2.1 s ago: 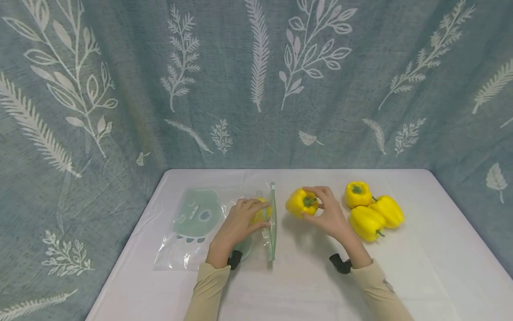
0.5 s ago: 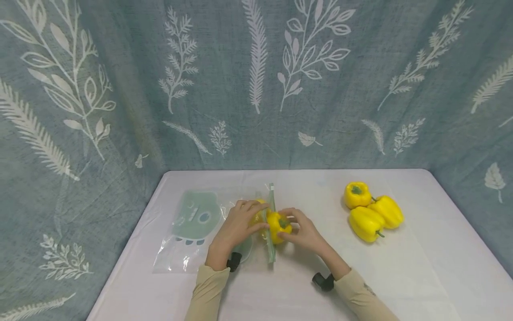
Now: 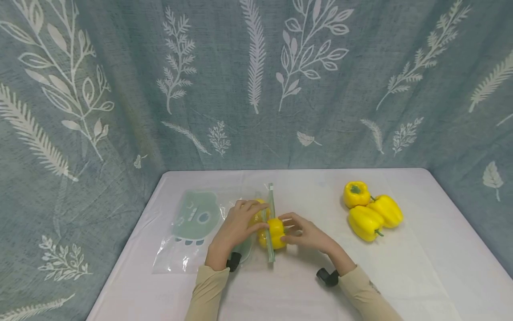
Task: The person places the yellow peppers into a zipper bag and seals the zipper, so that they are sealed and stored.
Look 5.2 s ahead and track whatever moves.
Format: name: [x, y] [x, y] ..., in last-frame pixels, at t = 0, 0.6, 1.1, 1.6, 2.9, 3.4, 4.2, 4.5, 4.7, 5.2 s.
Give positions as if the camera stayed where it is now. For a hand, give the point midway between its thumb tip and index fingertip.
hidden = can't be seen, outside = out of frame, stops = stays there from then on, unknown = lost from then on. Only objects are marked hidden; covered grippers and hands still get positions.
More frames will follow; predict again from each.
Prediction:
yellow bell pepper: [272, 234] [266, 237] [263, 238] [263, 239] [256, 241] stops
right hand: [270, 226] [267, 230] [265, 231] [265, 232] [263, 237] [260, 240] [262, 237] [267, 231] [273, 226] [282, 218]

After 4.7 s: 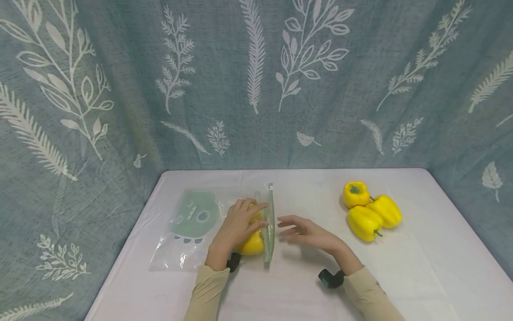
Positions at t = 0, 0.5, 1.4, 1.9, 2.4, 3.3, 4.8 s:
yellow bell pepper: [387, 210] [387, 210] [387, 210] [387, 210] [387, 210] [387, 212] [400, 188]
right hand: [272, 227] [281, 219] [318, 197] [350, 191] [376, 192] [375, 206] [397, 185]

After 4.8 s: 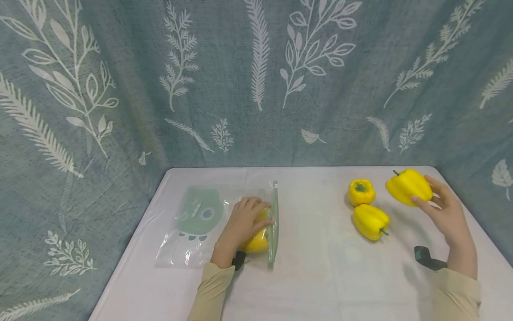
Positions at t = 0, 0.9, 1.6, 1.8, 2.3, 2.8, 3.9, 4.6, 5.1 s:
yellow bell pepper: [409, 187] [376, 190] [332, 201] [327, 203] [318, 207] [307, 211] [286, 214] [279, 215] [277, 215]
right hand: [405, 184] [368, 186] [326, 197] [320, 199] [310, 203] [299, 206] [278, 210] [271, 210] [272, 209]

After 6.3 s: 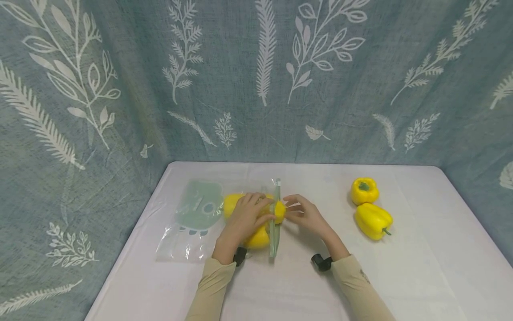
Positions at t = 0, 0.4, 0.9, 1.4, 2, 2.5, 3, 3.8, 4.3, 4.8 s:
clear zipper bag with green print: [217, 221] [217, 221] [217, 221] [218, 221] [217, 221] [217, 221] [218, 223] [221, 222] [224, 221] [228, 222]
right hand: [274, 206] [269, 209] [268, 210] [267, 210] [267, 210] [276, 209] [289, 207] [318, 204] [338, 203] [353, 207]

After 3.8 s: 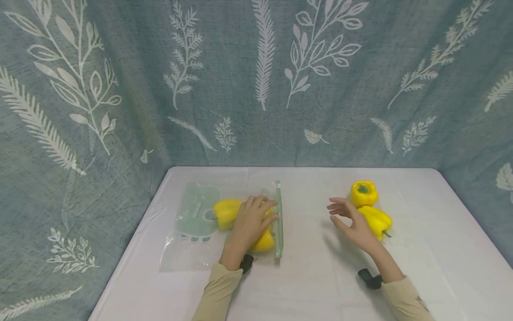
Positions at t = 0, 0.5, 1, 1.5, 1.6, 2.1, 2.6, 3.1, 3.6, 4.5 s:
yellow bell pepper: [376, 221] [376, 221] [376, 221] [373, 224] [373, 225] [372, 224] [369, 222] [360, 219] [346, 218] [312, 219]
right hand: [318, 207] [338, 206] [353, 209] [361, 215] [360, 217] [358, 220] [355, 219] [346, 217] [332, 215] [302, 218]

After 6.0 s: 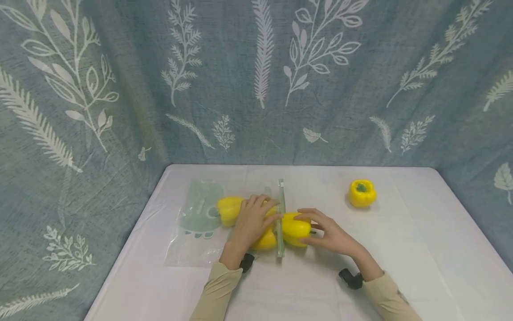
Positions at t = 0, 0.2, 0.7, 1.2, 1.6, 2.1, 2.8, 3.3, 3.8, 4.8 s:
yellow bell pepper: [294, 229] [293, 229] [289, 229] [286, 228] [286, 228] [286, 228] [282, 230] [278, 230] [275, 234] [266, 244]
right hand: [287, 227] [286, 227] [283, 227] [284, 221] [284, 223] [288, 225] [285, 225] [282, 225] [279, 229] [274, 239]

